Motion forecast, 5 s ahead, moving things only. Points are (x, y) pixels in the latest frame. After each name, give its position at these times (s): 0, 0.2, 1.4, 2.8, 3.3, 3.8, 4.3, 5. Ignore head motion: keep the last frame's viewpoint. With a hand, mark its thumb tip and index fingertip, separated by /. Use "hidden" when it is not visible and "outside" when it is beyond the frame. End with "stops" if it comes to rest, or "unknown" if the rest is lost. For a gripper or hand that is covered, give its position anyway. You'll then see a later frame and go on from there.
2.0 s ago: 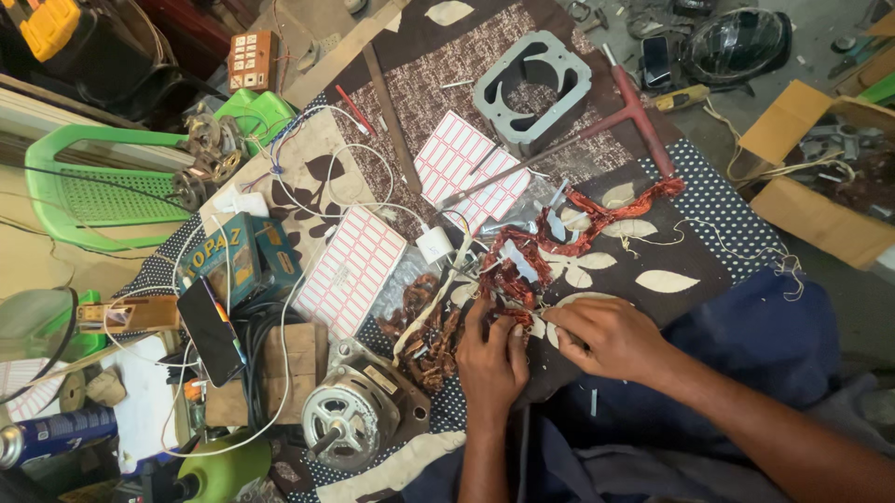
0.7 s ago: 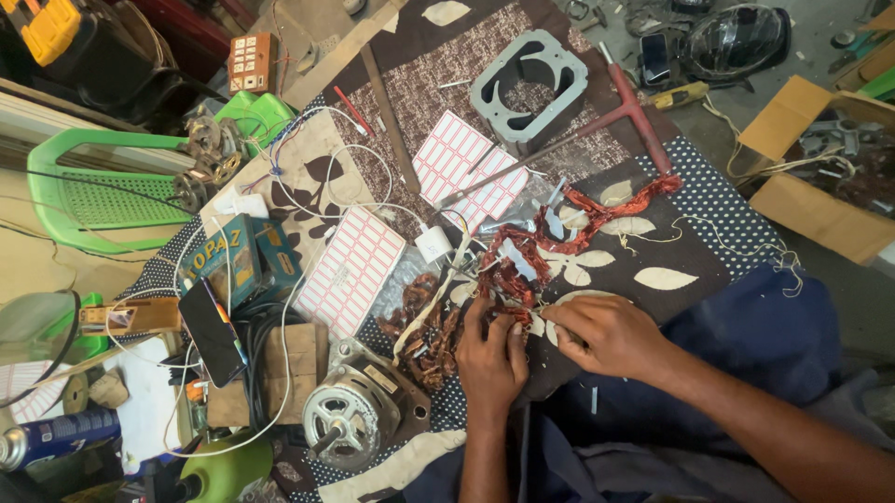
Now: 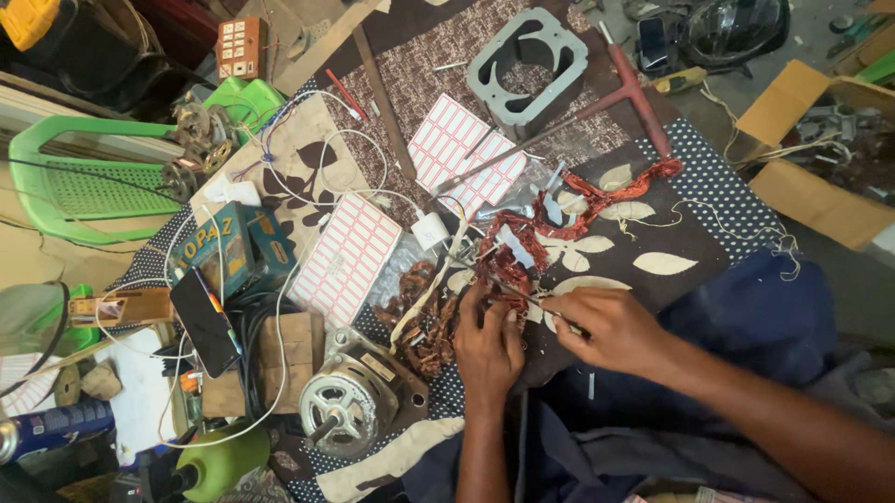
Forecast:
right hand: (560, 322)/(547, 302) (549, 320)/(539, 299) (568, 338)/(554, 313) (542, 320)/(547, 313) (541, 315)/(551, 312) (544, 314)/(553, 310) (557, 324)/(562, 322) (550, 324)/(556, 318)

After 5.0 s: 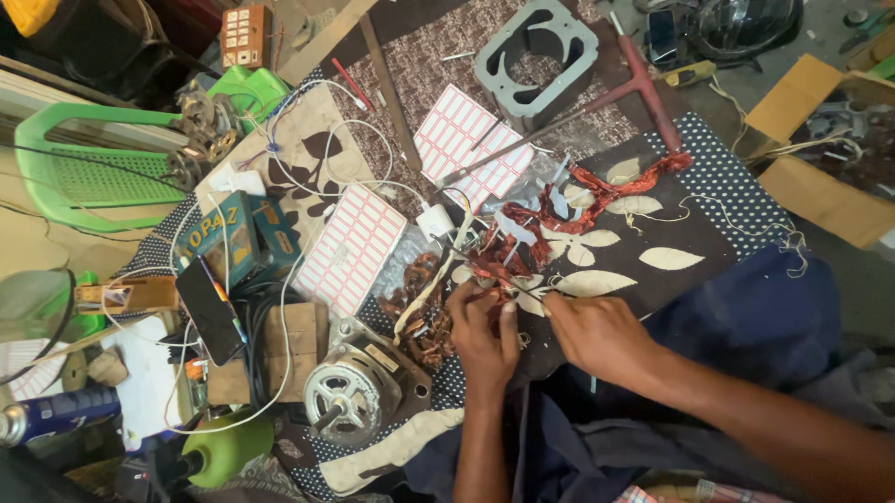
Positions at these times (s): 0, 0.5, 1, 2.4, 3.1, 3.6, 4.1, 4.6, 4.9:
flat metal saw blade: (515, 285) (487, 275) (483, 271) (471, 267) (508, 293) (472, 271) (469, 267) (471, 268) (494, 282)
left hand: (506, 302)/(493, 298) (509, 301)/(493, 295) (508, 303)/(494, 295) (504, 303)/(490, 298) (485, 304)/(469, 291) (484, 306)/(466, 287) (486, 304)/(481, 288) (489, 303)/(490, 293) (479, 305)/(481, 300)
right hand: (553, 318)/(559, 312) (536, 312)/(537, 302) (531, 308)/(532, 298) (524, 307)/(530, 299) (548, 331)/(551, 321) (518, 309)/(525, 302) (521, 309)/(522, 298) (522, 310)/(526, 298) (536, 319)/(538, 310)

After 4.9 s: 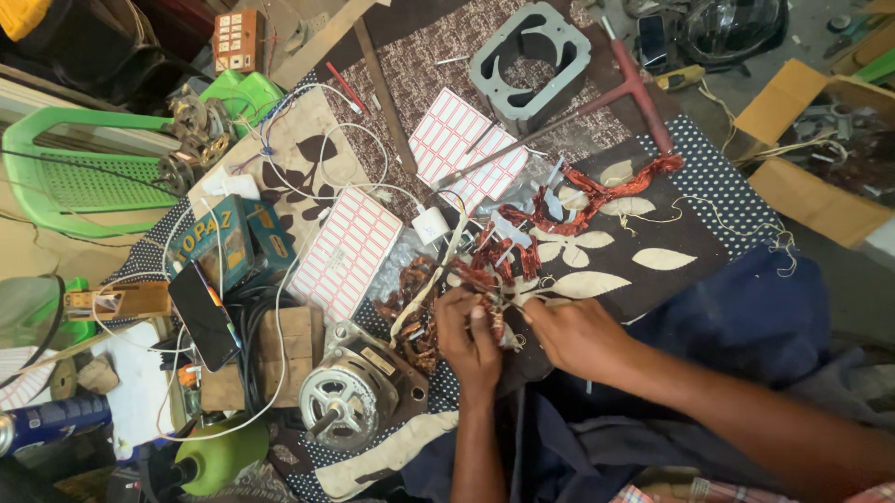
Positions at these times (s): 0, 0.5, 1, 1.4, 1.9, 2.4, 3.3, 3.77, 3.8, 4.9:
flat metal saw blade: (489, 284) (492, 279) (455, 271) (453, 271) (504, 302) (494, 294) (504, 297) (452, 270) (452, 270) (475, 274)
right hand: (531, 321)/(533, 312) (541, 319)/(547, 313) (512, 312)/(514, 300) (509, 312)/(517, 306) (550, 341)/(557, 334) (539, 331)/(542, 320) (550, 338)/(558, 327) (510, 310)/(515, 301) (507, 311)/(512, 301) (523, 308)/(526, 298)

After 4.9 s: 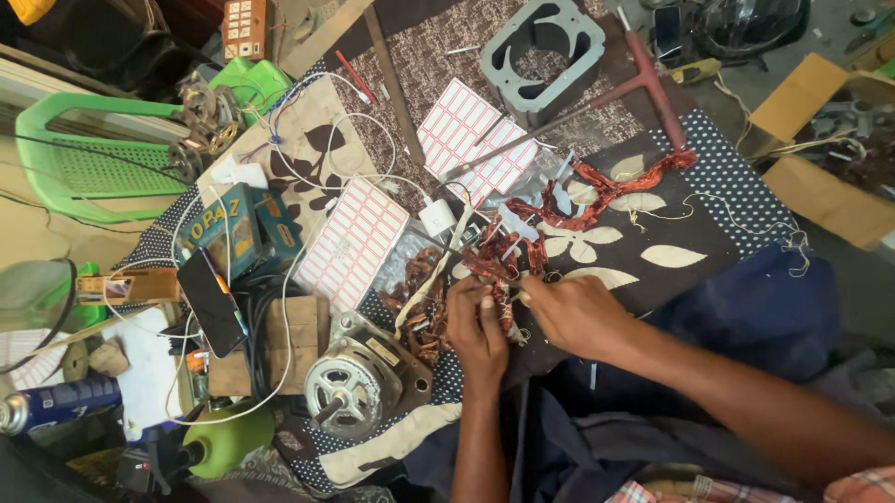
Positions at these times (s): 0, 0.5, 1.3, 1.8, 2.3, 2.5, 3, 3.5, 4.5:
flat metal saw blade: (481, 267) (464, 259) (470, 261) (468, 256) (461, 260) (489, 270) (466, 257) stops

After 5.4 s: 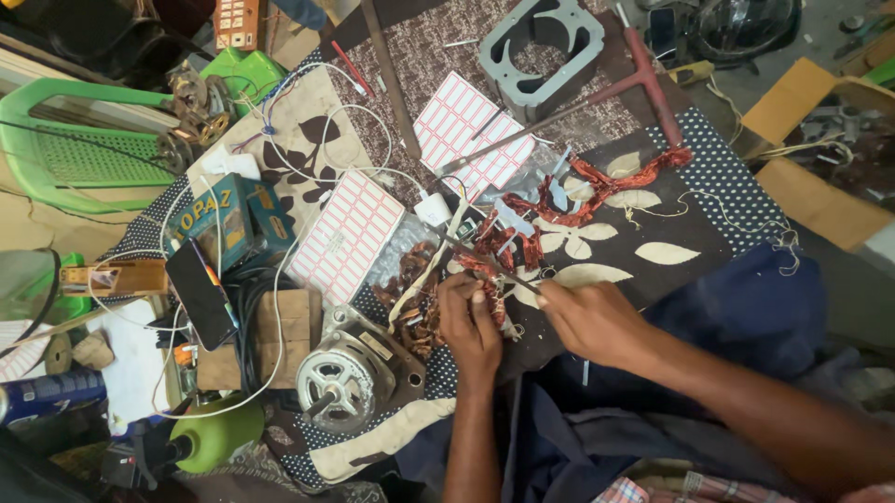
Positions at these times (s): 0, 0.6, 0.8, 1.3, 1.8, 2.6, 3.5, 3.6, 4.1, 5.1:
flat metal saw blade: (489, 264) (458, 257) (471, 261) (498, 268) (460, 257) (518, 277) (461, 262) (464, 263) (520, 290) (476, 252)
right hand: (543, 306)/(550, 298) (516, 298)/(522, 288) (524, 302)/(531, 293) (553, 312)/(560, 306) (518, 302)/(522, 290) (566, 301)/(571, 293) (515, 297)/(522, 288) (518, 298)/(525, 288) (569, 328)/(565, 309) (525, 292)/(529, 284)

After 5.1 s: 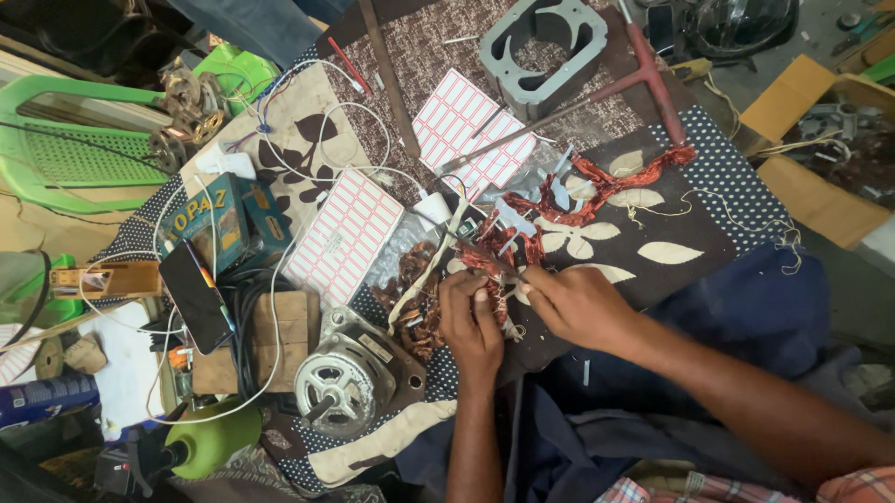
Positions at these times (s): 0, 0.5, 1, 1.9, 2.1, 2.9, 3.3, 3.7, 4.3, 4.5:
flat metal saw blade: (475, 251) (485, 215) (486, 215) (492, 212) stops
left hand: (476, 290)/(481, 278) (507, 295)/(488, 275) (502, 297)/(489, 287) (484, 295)/(482, 291) (480, 295)/(478, 289) (482, 294)/(481, 288) (494, 292)/(493, 287) stops
right hand: (526, 292)/(529, 284) (536, 269)/(531, 242) (518, 297)/(505, 280) (534, 286)/(531, 274) (537, 287)/(533, 274) (522, 293)/(513, 279) (535, 297)/(520, 286) (528, 280)/(523, 266) (522, 294)/(522, 284) (527, 297)/(528, 283)

